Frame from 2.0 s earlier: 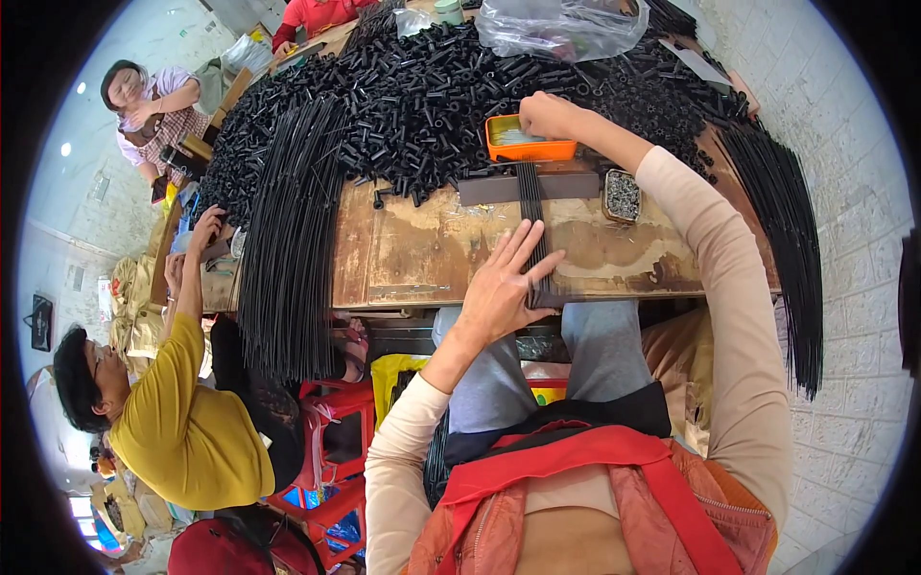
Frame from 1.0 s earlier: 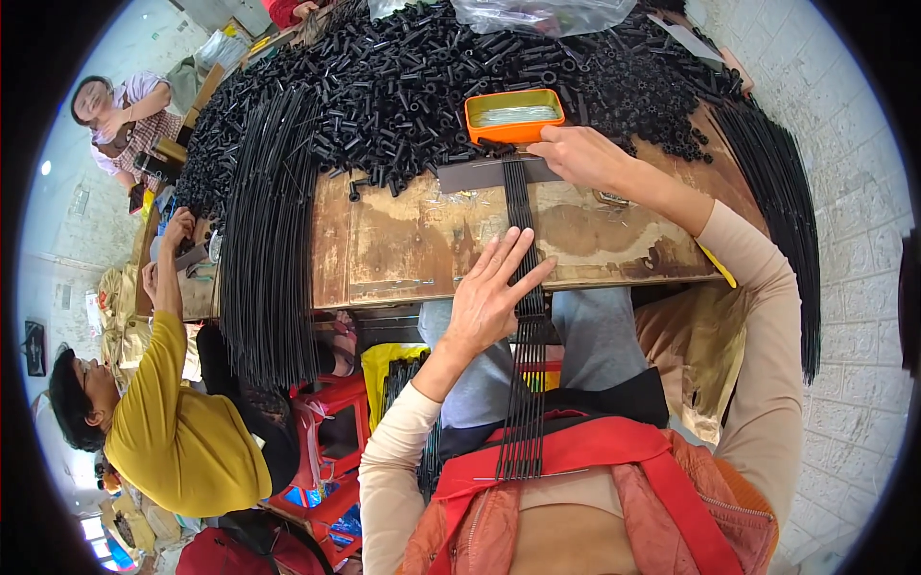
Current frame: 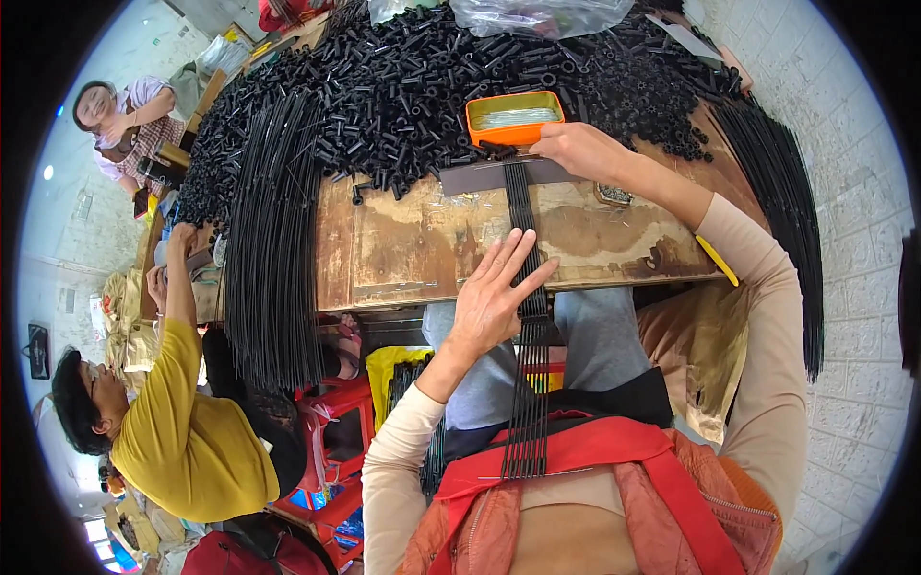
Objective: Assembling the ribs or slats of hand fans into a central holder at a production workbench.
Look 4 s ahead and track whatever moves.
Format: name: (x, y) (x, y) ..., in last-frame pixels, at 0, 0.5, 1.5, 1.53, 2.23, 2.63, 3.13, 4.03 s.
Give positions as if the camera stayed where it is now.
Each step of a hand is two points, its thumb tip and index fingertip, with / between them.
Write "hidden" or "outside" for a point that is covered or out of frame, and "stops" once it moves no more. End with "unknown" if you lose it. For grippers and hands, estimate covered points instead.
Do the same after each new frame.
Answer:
bundle of thin black ribs: (530, 312) (531, 310) (535, 305) (533, 306) (576, 225) (660, 195) (552, 144) (587, 288)
right hand: (548, 156)/(536, 151) (537, 157)/(529, 153) (541, 147)/(534, 138) (543, 144)/(535, 133) (550, 322)/(534, 325) (662, 24)/(586, 40) (591, 167)/(592, 148) (591, 300)/(573, 318)

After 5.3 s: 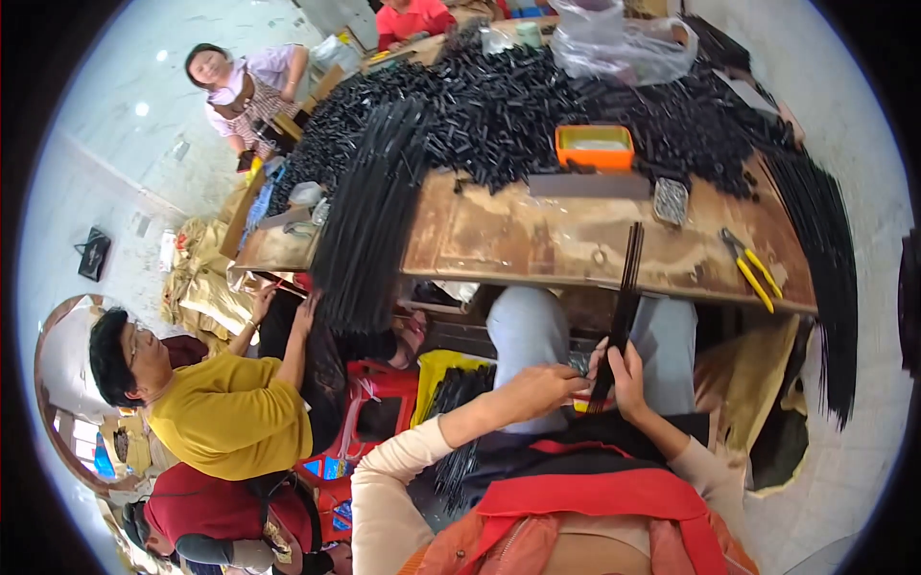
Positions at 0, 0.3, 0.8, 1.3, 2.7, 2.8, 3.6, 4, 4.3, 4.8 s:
bundle of thin black ribs: (620, 319) (619, 294) (617, 294) (617, 301) (607, 410) (605, 425) (611, 452) stops
black plastic holder pieces: hidden hidden hidden (471, 128) (709, 345) (711, 361) (530, 312) (534, 327) stops
left hand: (567, 399)/(581, 386) (453, 179)/(456, 171) (428, 136)/(420, 130) (479, 136)/(468, 131) (719, 345)/(730, 322) (721, 360)/(733, 333) (547, 296)/(552, 295) (553, 314)/(561, 308) (555, 315)/(562, 309) (555, 315)/(560, 297)
right hand: (612, 345)/(602, 348) (611, 302)/(603, 306) (610, 303)/(601, 308) (608, 306)/(599, 311) (628, 320)/(597, 323) (622, 329)/(597, 331) (587, 360)/(582, 358) unknown

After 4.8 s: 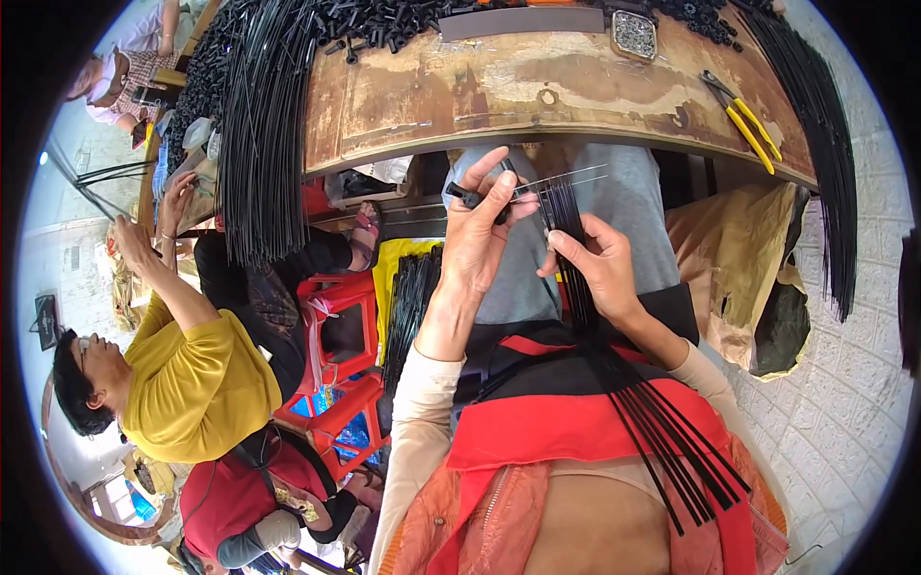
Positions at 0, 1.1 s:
left hand: (504, 180)/(505, 157) (513, 182)/(519, 172)

